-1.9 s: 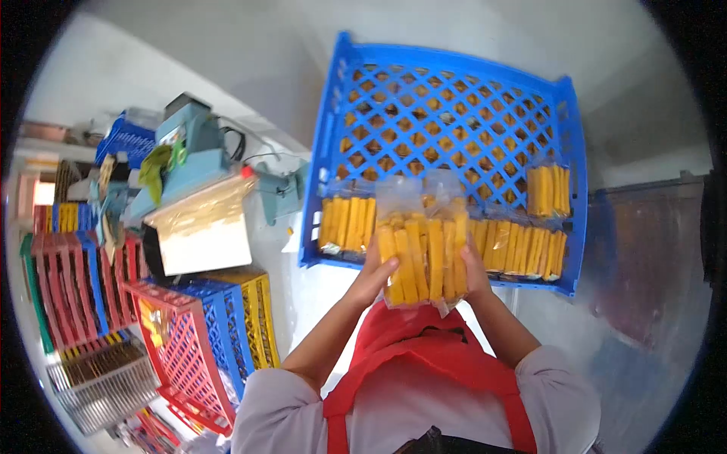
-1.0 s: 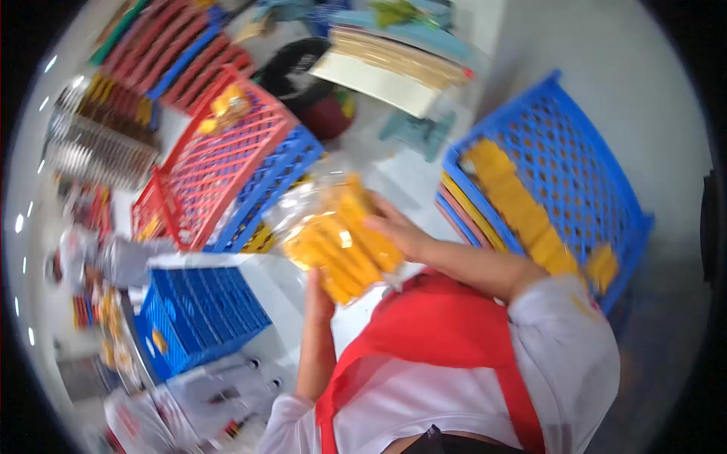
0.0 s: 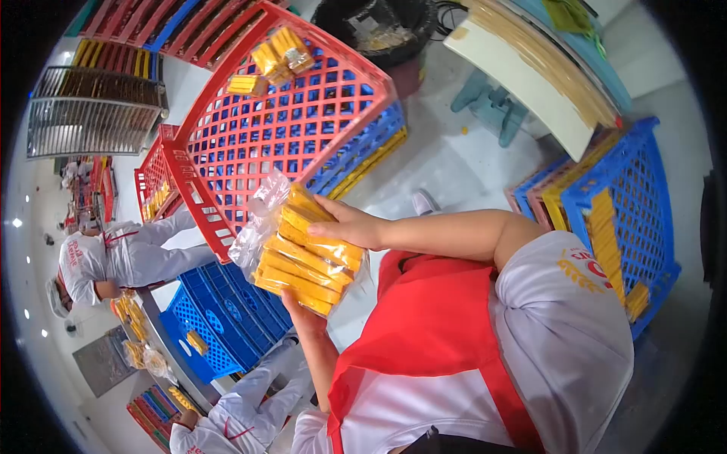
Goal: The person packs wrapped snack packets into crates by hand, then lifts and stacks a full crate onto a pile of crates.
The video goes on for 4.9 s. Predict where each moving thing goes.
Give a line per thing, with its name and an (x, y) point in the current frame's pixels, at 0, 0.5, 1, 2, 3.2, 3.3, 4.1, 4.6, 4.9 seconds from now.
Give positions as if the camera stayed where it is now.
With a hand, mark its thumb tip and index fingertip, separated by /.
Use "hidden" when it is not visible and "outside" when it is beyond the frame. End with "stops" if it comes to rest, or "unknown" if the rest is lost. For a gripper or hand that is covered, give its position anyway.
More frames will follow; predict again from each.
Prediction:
bunch of wrapped yellow snack packets: (302, 250) (254, 171) (244, 140) (238, 124) stops
left hand: (280, 289)/(294, 260) (223, 185)/(243, 176) (218, 143)/(232, 142) (210, 149)/(221, 148) (243, 248)/(226, 241) (236, 245)/(219, 240) (228, 267)/(219, 266) (230, 274)/(223, 273) (230, 266)/(227, 265)
right hand: (312, 232)/(300, 195) (252, 147)/(268, 126) (237, 119)/(257, 106) (251, 116)/(257, 124) (462, 281)/(471, 270) (455, 270)/(464, 258) (445, 267)/(451, 265) (441, 276)/(449, 282) (437, 273)/(444, 277)

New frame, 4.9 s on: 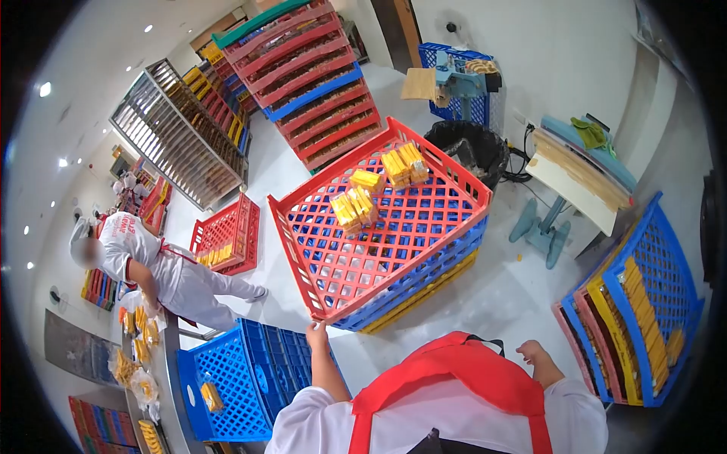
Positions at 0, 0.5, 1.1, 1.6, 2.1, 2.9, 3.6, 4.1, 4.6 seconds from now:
left hand: (324, 320)/(315, 322) (305, 321)/(303, 322) (312, 295)/(306, 298) (312, 303)/(303, 303) (308, 296)/(307, 298) (294, 281)/(293, 283) (302, 283)/(299, 284) stops
right hand: (515, 350)/(520, 354) (468, 301)/(472, 304) (479, 273)/(482, 279) (470, 214)/(471, 225) (451, 223)/(459, 230) (436, 232)/(444, 231) (439, 222)/(443, 224) (445, 227)/(452, 233) (439, 220)/(449, 229)

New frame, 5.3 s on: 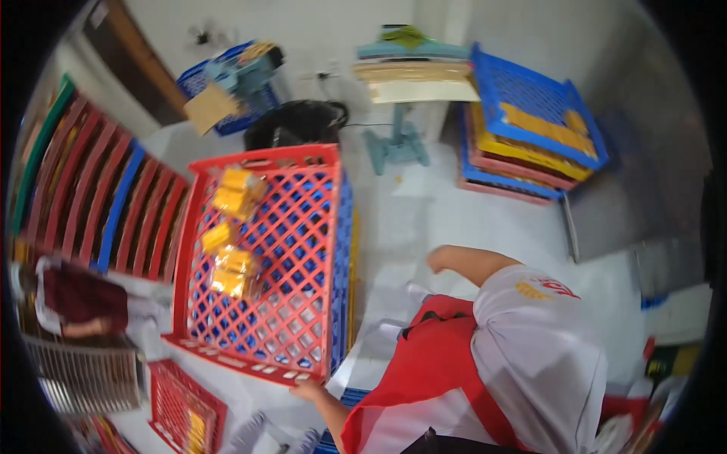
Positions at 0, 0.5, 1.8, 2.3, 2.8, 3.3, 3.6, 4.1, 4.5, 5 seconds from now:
left hand: (296, 380)/(292, 383) (305, 361)/(288, 371) (480, 160)/(477, 161) (510, 283)/(508, 290) (510, 235)/(506, 241) (512, 244)/(507, 252) stops
right hand: (435, 271)/(437, 268) (548, 276)/(548, 278) (578, 210)/(578, 212) (549, 138)/(549, 140) (554, 163)/(554, 164) (555, 165)/(554, 167) (548, 162)/(550, 164) (552, 167)/(553, 168) stops

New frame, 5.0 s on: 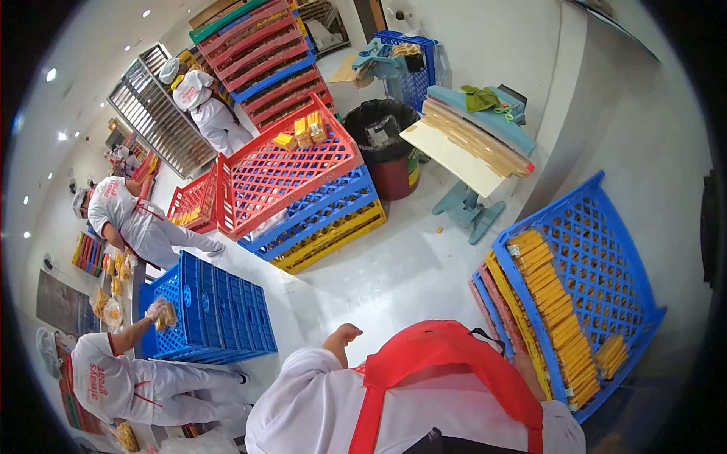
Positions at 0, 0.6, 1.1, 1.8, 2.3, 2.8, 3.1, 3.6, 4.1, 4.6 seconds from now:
left hand: (364, 331)/(359, 332) (364, 334)/(361, 334) (364, 332)/(361, 333) (361, 334)/(359, 335) (365, 335)/(362, 335) (355, 347)/(352, 347) (354, 350)/(349, 351) (363, 344)/(360, 346) stops

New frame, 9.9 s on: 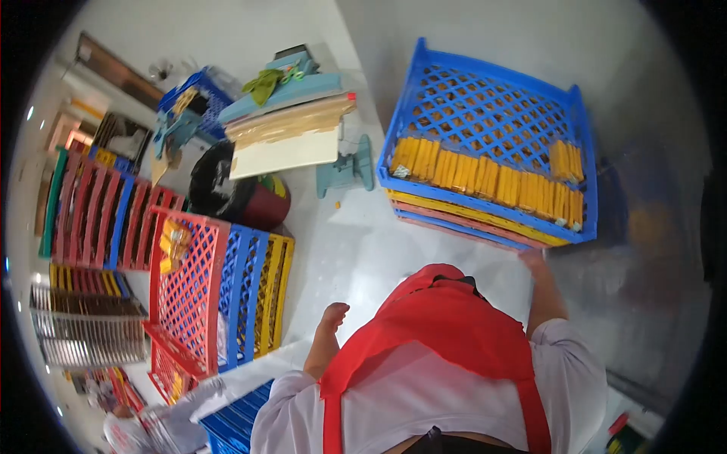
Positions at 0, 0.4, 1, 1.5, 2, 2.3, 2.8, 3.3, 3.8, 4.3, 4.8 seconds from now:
blue plastic crate with a row of snack packets: (491, 145) (499, 133) (477, 126) (477, 126) (479, 126) (479, 125) (480, 124) (473, 125) (457, 157) (433, 244) (428, 286)
left hand: (349, 306)/(349, 307) (367, 203)/(372, 209) (392, 151)/(374, 135) (390, 151)/(374, 136) (384, 130)/(372, 135) (386, 130)/(377, 137) (385, 128)/(377, 139) (374, 129)/(367, 141) (329, 197)/(323, 210) (277, 342)/(277, 345) (284, 399)/(282, 397)
right hand: (518, 253)/(524, 245) (583, 220)/(592, 220) (576, 166)/(582, 167) (572, 166)/(577, 170) (573, 152)/(570, 156) (573, 147)/(569, 152) (575, 148)/(573, 152) (582, 152)/(578, 154) (596, 182)/(590, 182) (607, 248)/(601, 242) (611, 263)/(606, 254)

